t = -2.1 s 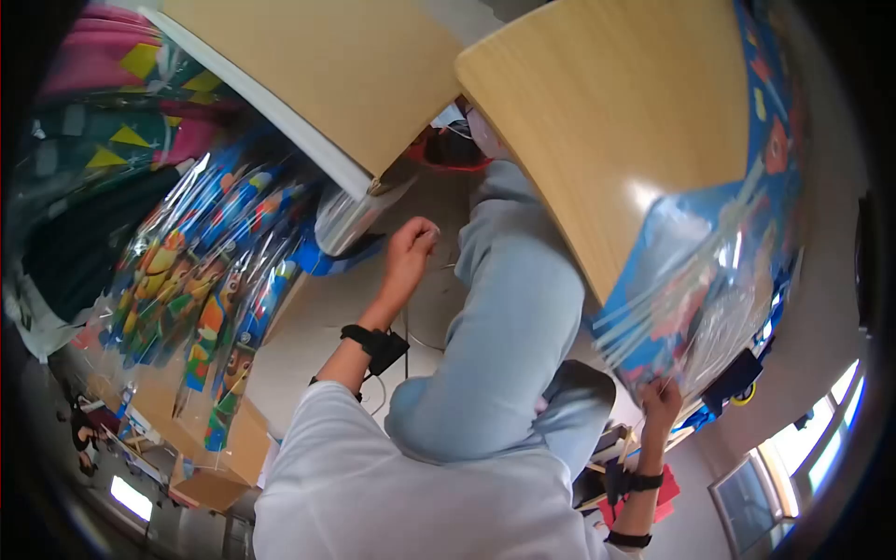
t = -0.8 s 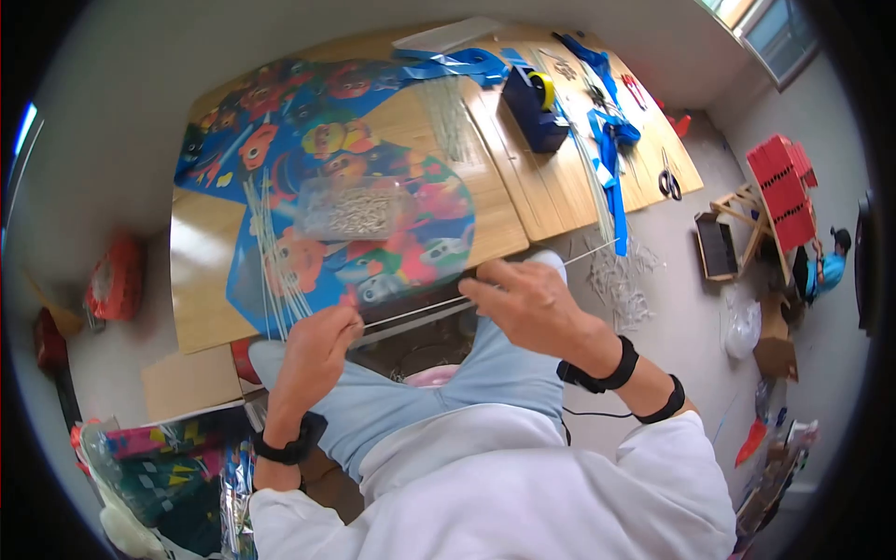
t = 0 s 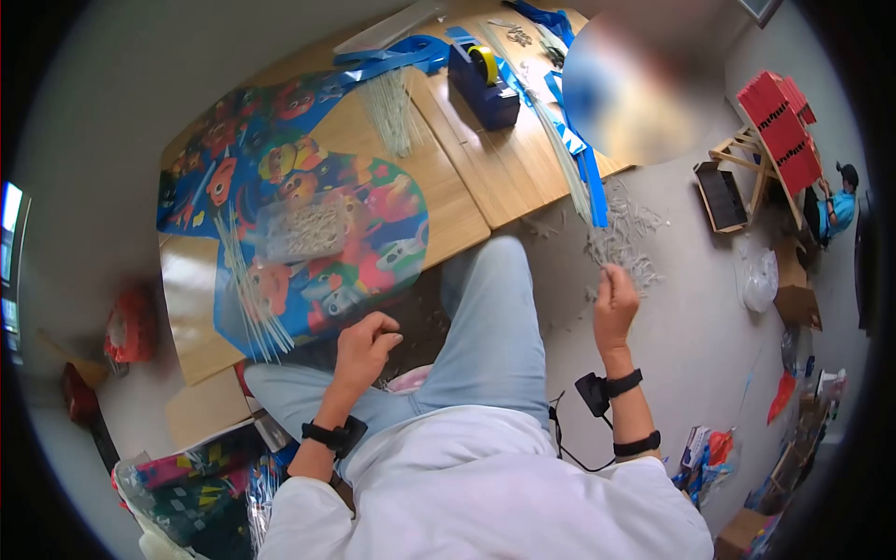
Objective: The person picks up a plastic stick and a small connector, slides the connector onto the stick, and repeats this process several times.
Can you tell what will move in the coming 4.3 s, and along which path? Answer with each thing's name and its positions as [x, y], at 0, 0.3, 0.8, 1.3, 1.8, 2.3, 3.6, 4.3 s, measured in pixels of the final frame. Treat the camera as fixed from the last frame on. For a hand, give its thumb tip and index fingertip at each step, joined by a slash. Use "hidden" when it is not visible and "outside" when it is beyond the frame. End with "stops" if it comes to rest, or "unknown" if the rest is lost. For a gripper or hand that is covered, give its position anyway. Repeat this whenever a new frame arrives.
thin white plastic stick: [535, 274] [574, 262] [448, 332] [407, 289] [407, 278] [403, 286] [385, 276] [385, 281]
thin white plastic stick: hidden hidden [429, 319] [405, 254] [401, 246] [398, 259] [381, 247] [384, 251]
left hand: [396, 342]/[394, 333] [358, 284]/[364, 298] [295, 277]/[310, 274] [307, 257]/[308, 261] [322, 232]/[321, 231] [328, 236]/[325, 232] [328, 252]/[324, 240] [329, 255]/[324, 245]
right hand: [601, 276]/[601, 276] [577, 277]/[574, 280] [488, 339]/[485, 336] [435, 303]/[434, 305] [437, 290]/[437, 291] [431, 298]/[430, 299] [418, 289]/[418, 291] [417, 291]/[417, 295]

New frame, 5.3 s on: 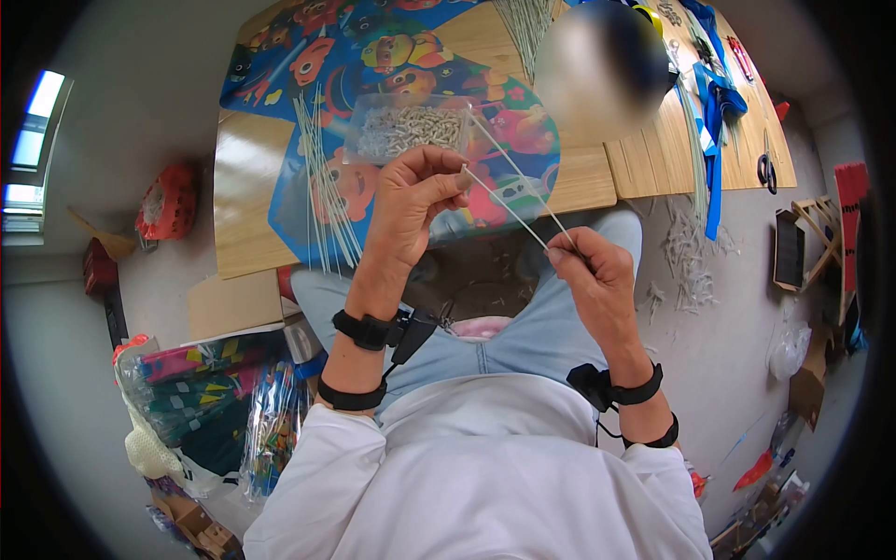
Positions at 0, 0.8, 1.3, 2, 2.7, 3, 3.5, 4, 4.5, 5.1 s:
thin white plastic stick: [529, 230] [526, 241] [522, 258] [565, 274] [632, 96] hidden hidden hidden hidden hidden
thin white plastic stick: [535, 192] [531, 201] [527, 230] [555, 235] [643, 109] [600, 122] [446, 180] [436, 195] [505, 252] [522, 258]
small white connector: [465, 168] [464, 175] [461, 202] hidden hidden hidden hidden hidden hidden hidden
left hand: [462, 176]/[458, 162] [458, 177]/[457, 169] [458, 210]/[452, 199] [481, 213]/[480, 203] [445, 117]/[444, 113] [458, 126]/[453, 125] [472, 209]/[464, 200] [461, 235]/[454, 219] [393, 199]/[397, 180] [401, 205]/[404, 190]
right hand: [559, 252]/[556, 256] [553, 264]/[552, 264] [554, 281]/[550, 285] [593, 308]/[592, 307] [655, 129]/[656, 127] [553, 166]/[552, 164] [480, 200]/[478, 196] [473, 233]/[471, 232] [544, 279]/[537, 266] [555, 270]/[546, 261]

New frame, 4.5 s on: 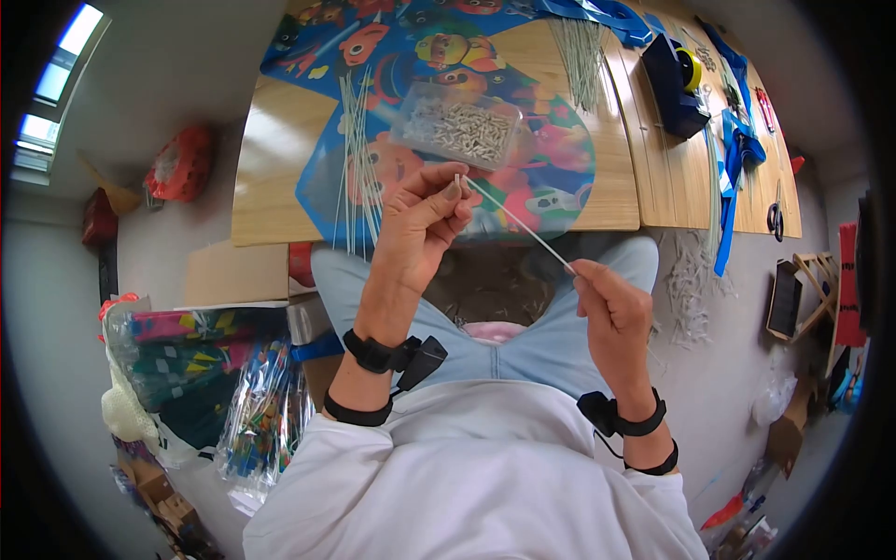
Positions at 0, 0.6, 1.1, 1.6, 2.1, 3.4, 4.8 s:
thin white plastic stick: [553, 253] [569, 260] [555, 277] [531, 266] [517, 195] hidden hidden
clear plastic tub of connectors: [456, 126] [456, 126] [456, 126] [456, 126] [456, 126] [465, 130] [478, 130]
small white connector: [459, 179] [465, 187] [472, 201] hidden hidden hidden hidden
left hand: [454, 185]/[459, 168] [460, 193]/[464, 179] [468, 206]/[471, 189] [505, 256]/[506, 246] [532, 218]/[530, 209] [460, 113]/[466, 105] [464, 174]/[468, 178]
right hand: [582, 284]/[578, 271] [595, 277]/[588, 267] [573, 296]/[569, 299] [558, 289]/[557, 284] [581, 269]/[581, 266] [387, 215]/[385, 200] [526, 261]/[525, 256]

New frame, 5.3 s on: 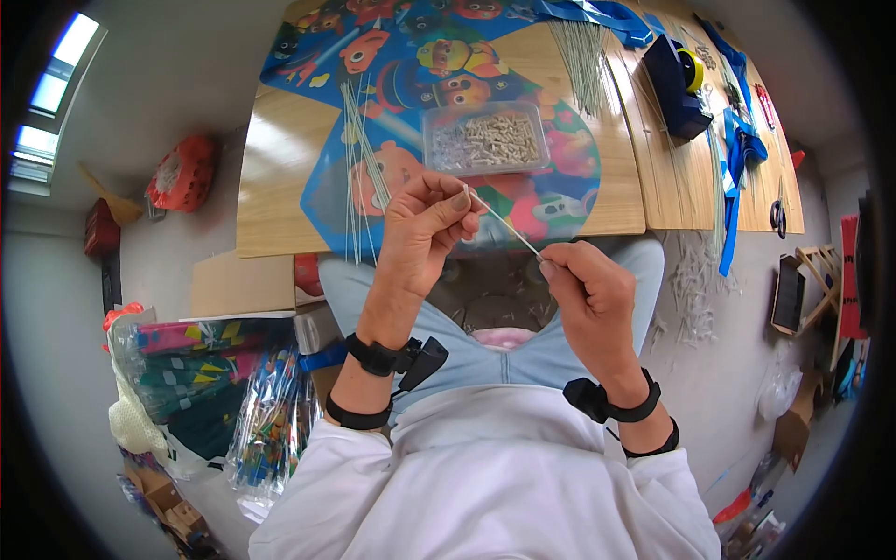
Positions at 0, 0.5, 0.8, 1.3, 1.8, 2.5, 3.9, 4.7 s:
thin white plastic stick: [536, 252] [531, 226] [510, 223] [514, 221] [535, 250] [533, 251] [509, 246] [661, 129]
small white connector: [468, 189] [484, 204] [495, 214] [514, 231] [464, 203] [464, 203] hidden hidden
left hand: [460, 194]/[458, 190] [484, 214]/[482, 204] [506, 233]/[499, 222] [507, 231]/[498, 217] [461, 210]/[463, 198] [457, 207]/[462, 198] [488, 242]/[492, 228] [353, 169]/[345, 168]
right hand: [555, 265]/[551, 261] [545, 240]/[544, 233] [528, 236]/[529, 234] [524, 232]/[517, 237] [558, 263]/[547, 251] [555, 265]/[546, 252] [536, 265]/[537, 243] [671, 154]/[666, 154]

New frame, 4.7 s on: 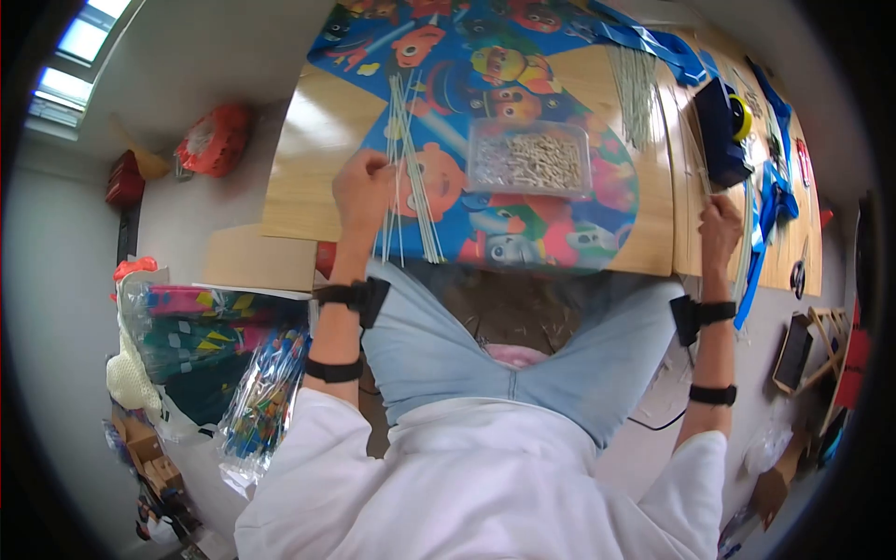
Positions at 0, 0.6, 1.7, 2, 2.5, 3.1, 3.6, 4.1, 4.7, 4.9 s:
thin white plastic stick: hidden hidden [654, 169] [653, 222] [603, 238] [612, 241] [598, 272] [600, 287] stops
small white connector: hidden hidden hidden hidden hidden [586, 241] [565, 232] [545, 223] [547, 227] [546, 232]
left hand: [394, 167]/[385, 165] [381, 170]/[374, 177] [546, 172]/[544, 164] [545, 167]/[544, 162] [521, 135]/[519, 138] [579, 236]/[576, 230] [582, 279]/[584, 264] [539, 230]/[541, 213] [541, 233]/[543, 217] [540, 233]/[545, 222]
right hand: [708, 202]/[703, 200] [536, 221]/[538, 217] [666, 183]/[655, 163] [651, 244]/[646, 222] [611, 266]/[604, 243] [601, 254]/[598, 256] [596, 276]/[604, 284] [607, 299]/[603, 282] stops

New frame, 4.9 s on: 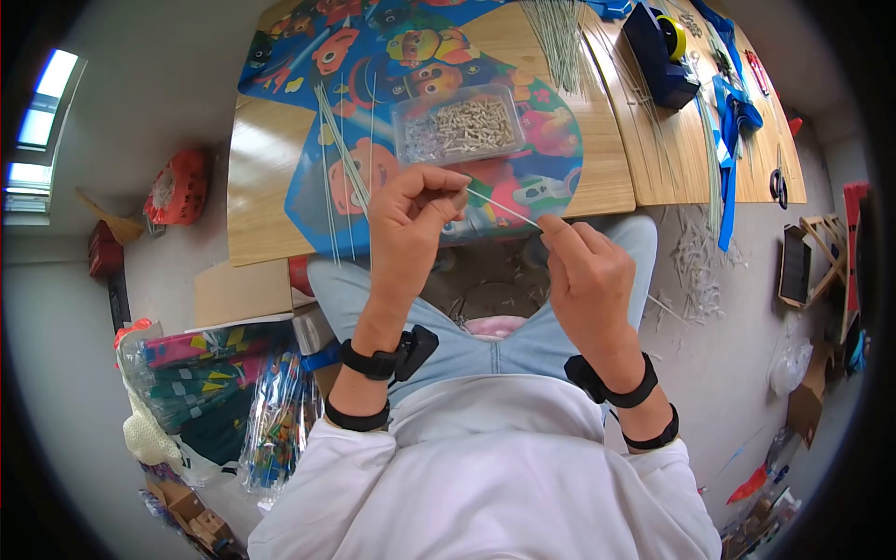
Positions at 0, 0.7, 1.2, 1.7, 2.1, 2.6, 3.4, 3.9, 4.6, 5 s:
thin white plastic stick: [540, 228] [528, 244] [498, 226] [518, 200] [637, 88] hidden hidden hidden hidden hidden
thin white plastic stick: hidden [369, 160] [369, 160] [369, 160] [367, 144] [413, 133] [574, 111] [547, 126] [538, 197] [532, 221]
small white connector: hidden hidden hidden hidden hidden hidden hidden hidden [449, 135] [455, 155]
left hand: [460, 192]/[462, 181] [462, 201]/[453, 180] [482, 225]/[476, 193] [498, 210]/[492, 189] [375, 167]/[362, 166] [387, 157]/[382, 155] [445, 132]/[443, 127] [447, 131]/[446, 127] [443, 139]/[448, 125] [450, 158]/[454, 145]
right hand: [557, 242]/[548, 222] [537, 252]/[528, 255] [514, 236]/[513, 231] [546, 229]/[545, 233] [662, 114]/[670, 112] [455, 156]/[455, 142] [572, 147]/[564, 125] [561, 160]/[555, 130] [557, 227]/[547, 202] [547, 239]/[539, 213]

